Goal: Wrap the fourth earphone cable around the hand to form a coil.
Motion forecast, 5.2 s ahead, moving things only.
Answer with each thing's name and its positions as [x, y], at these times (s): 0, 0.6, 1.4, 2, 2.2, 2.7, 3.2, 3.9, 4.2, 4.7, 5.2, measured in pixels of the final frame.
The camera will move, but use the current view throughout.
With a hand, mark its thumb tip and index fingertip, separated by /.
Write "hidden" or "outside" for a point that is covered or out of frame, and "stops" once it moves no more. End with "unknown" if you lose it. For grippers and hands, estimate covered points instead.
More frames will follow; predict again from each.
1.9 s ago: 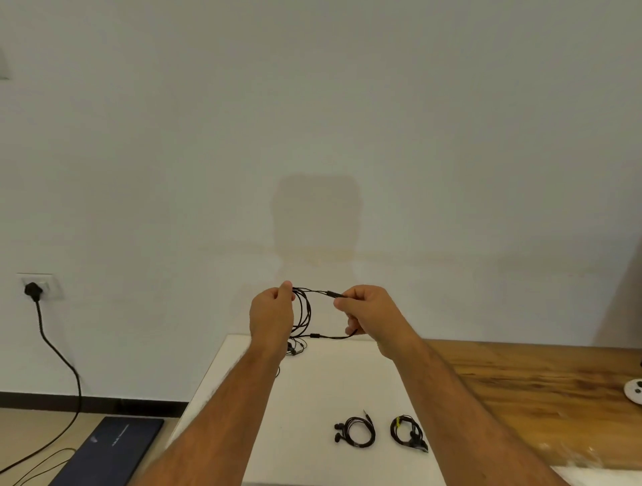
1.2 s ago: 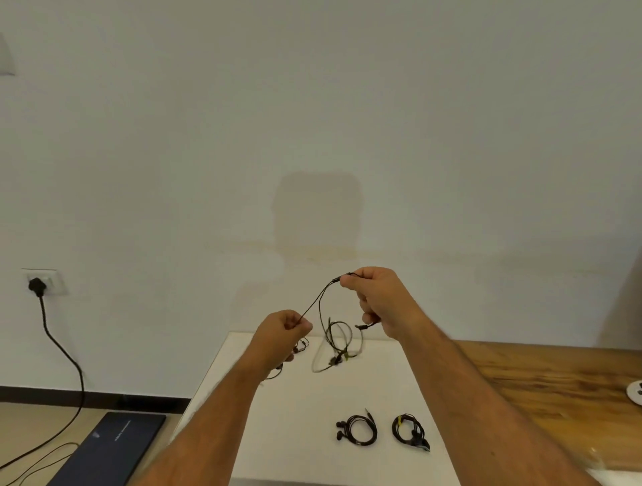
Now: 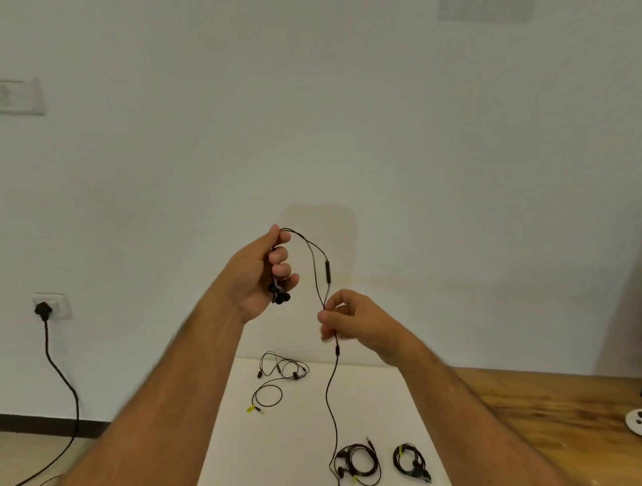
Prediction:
black wired earphones with yellow tag: [311, 271] [307, 280] [314, 300] [303, 275] [305, 275] [325, 287] [327, 302] [315, 278] [323, 311] [309, 269] [294, 246]
left hand: [280, 225]/[291, 239] [313, 230]/[327, 228] [321, 267]/[334, 292] [308, 232]/[324, 236] [300, 242]/[309, 235] [330, 260]/[334, 286] [337, 258]/[338, 277] [317, 248]/[318, 269] [342, 275]/[328, 300] [311, 225]/[299, 248] [277, 206]/[297, 212]
right hand: [313, 314]/[321, 311] [319, 275]/[312, 296] [325, 266]/[331, 275] [312, 295]/[304, 307] [309, 314]/[301, 318] [335, 266]/[336, 274] [346, 264]/[347, 273] [327, 277]/[328, 284] [349, 268]/[344, 266] [378, 278]/[368, 282] [320, 333]/[319, 358]

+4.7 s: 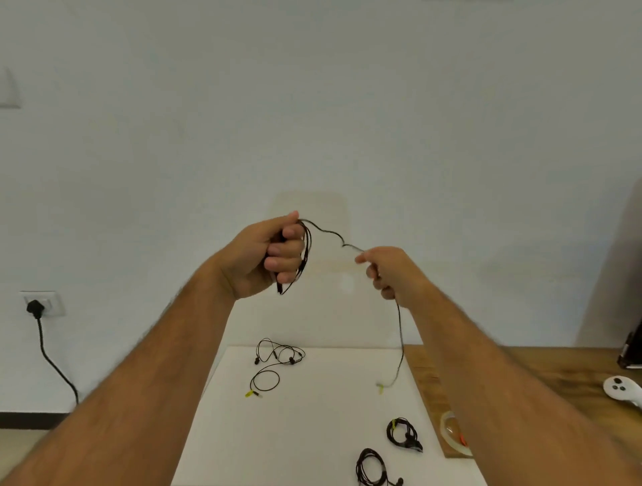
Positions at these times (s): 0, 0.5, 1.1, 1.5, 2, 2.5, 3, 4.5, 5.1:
black wired earphones with yellow tag: [299, 256] [283, 234] [312, 284] [299, 258] [304, 274] [306, 265] [311, 280] [311, 330] [308, 380]
left hand: [299, 212]/[287, 234] [265, 194]/[284, 199] [322, 244]/[324, 281] [302, 218]/[312, 238] [304, 240]/[308, 271] [308, 227]/[306, 248] [317, 258]/[316, 286] [325, 291]/[317, 315] [316, 358]/[322, 359]
right hand: [367, 262]/[358, 266] [312, 317]/[312, 340] [346, 223]/[342, 228] [306, 288]/[300, 303] [321, 266]/[321, 276] [317, 280]/[314, 293] [318, 290]/[317, 297] [322, 300]/[314, 303] [319, 352]/[314, 357]

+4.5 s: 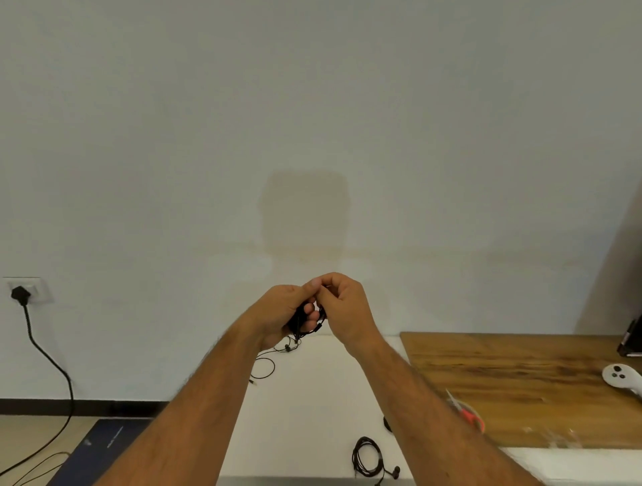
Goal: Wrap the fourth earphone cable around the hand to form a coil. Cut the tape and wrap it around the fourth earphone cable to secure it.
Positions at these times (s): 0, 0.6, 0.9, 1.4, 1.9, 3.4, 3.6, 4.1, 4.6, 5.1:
black wired earphones with yellow tag: [305, 320] [303, 370] [306, 404] [312, 419] [312, 418] [338, 402] [363, 395] stops
left hand: [320, 278]/[311, 304] [311, 348]/[317, 349] [305, 383]/[306, 391] [308, 400]/[308, 411] [306, 401]/[304, 409] [334, 378]/[339, 389] [355, 376]/[360, 391] [360, 373]/[367, 388] [356, 373]/[364, 387] [362, 372]/[365, 390]
right hand: [317, 288]/[309, 292] [314, 341]/[309, 346] [312, 379]/[308, 383] [317, 395]/[314, 402] [327, 393]/[324, 389] [343, 382]/[339, 386] [378, 369]/[377, 369] [425, 426]/[442, 420] [452, 410]/[452, 419] [369, 354]/[369, 358]

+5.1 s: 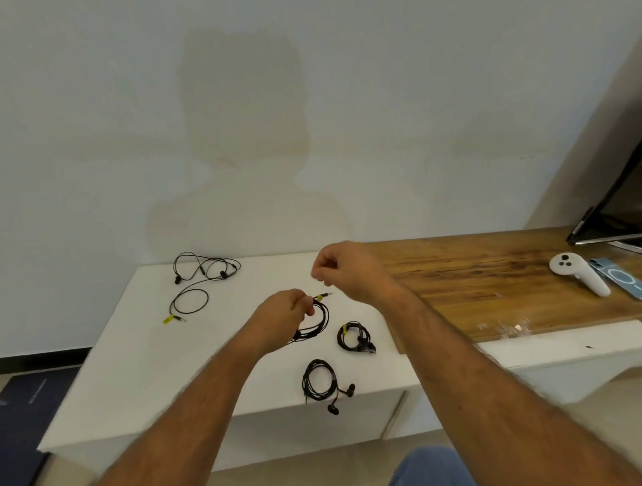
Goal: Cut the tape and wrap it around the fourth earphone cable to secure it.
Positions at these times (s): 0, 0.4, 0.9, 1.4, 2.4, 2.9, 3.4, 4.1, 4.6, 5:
black wired earphones with yellow tag: [312, 320] [292, 333] [283, 324] [284, 321] [287, 312] [285, 304] [274, 280] [279, 271] [295, 286] [290, 287]
small piece of clear tape: [317, 280] [299, 305] [290, 298] [288, 293] [289, 286] [280, 269] [270, 251] [275, 243] [293, 258] [291, 259]
left hand: [307, 293]/[311, 314] [294, 299]/[290, 318] [286, 285]/[280, 308] [283, 286]/[285, 311] [280, 280]/[287, 300] [272, 282]/[281, 298] [261, 250]/[274, 267] [268, 235]/[281, 259] [289, 250]/[287, 270] [281, 254]/[288, 276]
right hand: [314, 271]/[314, 276] [300, 301]/[300, 312] [291, 299]/[287, 309] [284, 287]/[292, 288] [291, 276]/[297, 279] [291, 267]/[292, 268] [281, 241]/[273, 251] [280, 245]/[275, 243] [298, 248]/[305, 256] [303, 244]/[298, 256]

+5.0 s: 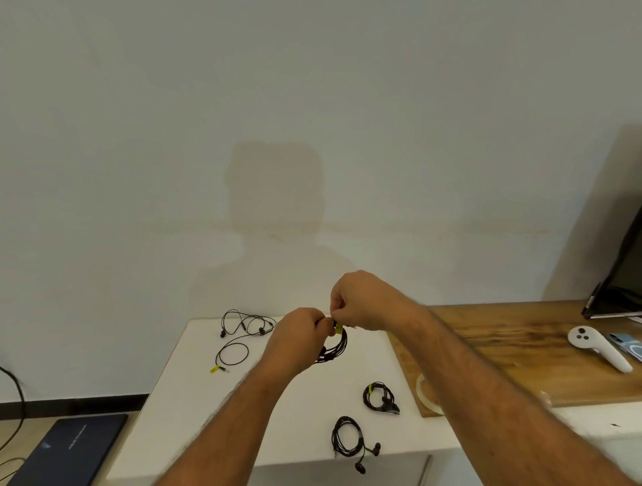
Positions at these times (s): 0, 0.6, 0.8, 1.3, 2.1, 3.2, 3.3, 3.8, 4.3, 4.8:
black wired earphones with yellow tag: [332, 344] [322, 334] [323, 335] [332, 336] [326, 332] [322, 333] [322, 336] [308, 371] [299, 407] [306, 406]
small piece of clear tape: [333, 322] [332, 318] [331, 316] [330, 313] [323, 308] [320, 309] [321, 310] [307, 352] hidden hidden
left hand: [326, 317]/[330, 335] [319, 306]/[328, 318] [323, 309]/[331, 319] [322, 302]/[335, 320] [318, 300]/[324, 320] [313, 302]/[319, 321] [314, 302]/[320, 325] [304, 355]/[307, 355] [294, 389]/[299, 390] [298, 390]/[299, 394]
right hand: [343, 310]/[339, 320] [323, 299]/[329, 308] [322, 300]/[330, 310] [333, 311]/[335, 312] [330, 307]/[323, 305] [321, 310]/[317, 310] [322, 310]/[319, 312] [312, 356]/[311, 356] [303, 398]/[303, 391] [316, 388]/[315, 381]

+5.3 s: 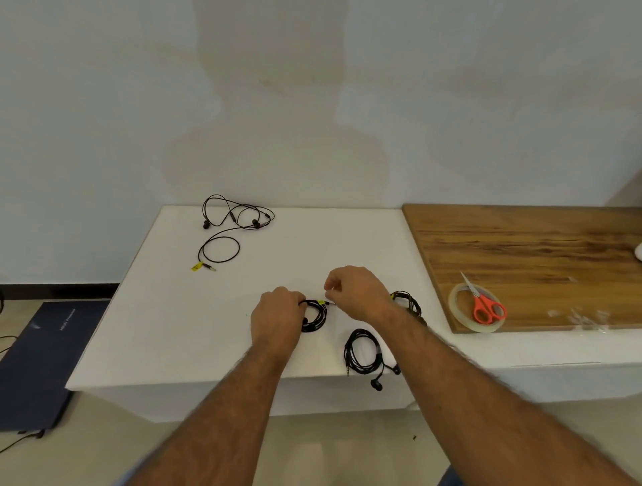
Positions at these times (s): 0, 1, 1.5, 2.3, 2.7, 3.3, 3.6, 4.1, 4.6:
black wired earphones with yellow tag: [312, 316] [313, 313] [308, 314] [328, 303] [329, 303] [319, 306] [318, 315] stops
left hand: [300, 296]/[303, 302] [308, 286]/[311, 308] [303, 293]/[306, 310] [328, 280]/[333, 287] [325, 280]/[328, 288] [312, 283]/[318, 296] [313, 292]/[318, 303] [315, 295]/[317, 309] [313, 298]/[313, 298]
right hand: [329, 289]/[327, 287] [311, 294]/[316, 295] [306, 302]/[308, 292] [332, 282]/[333, 286] [340, 268]/[337, 261] [353, 261]/[350, 266] [323, 301]/[322, 293] [324, 299]/[322, 300] [334, 297]/[326, 297]

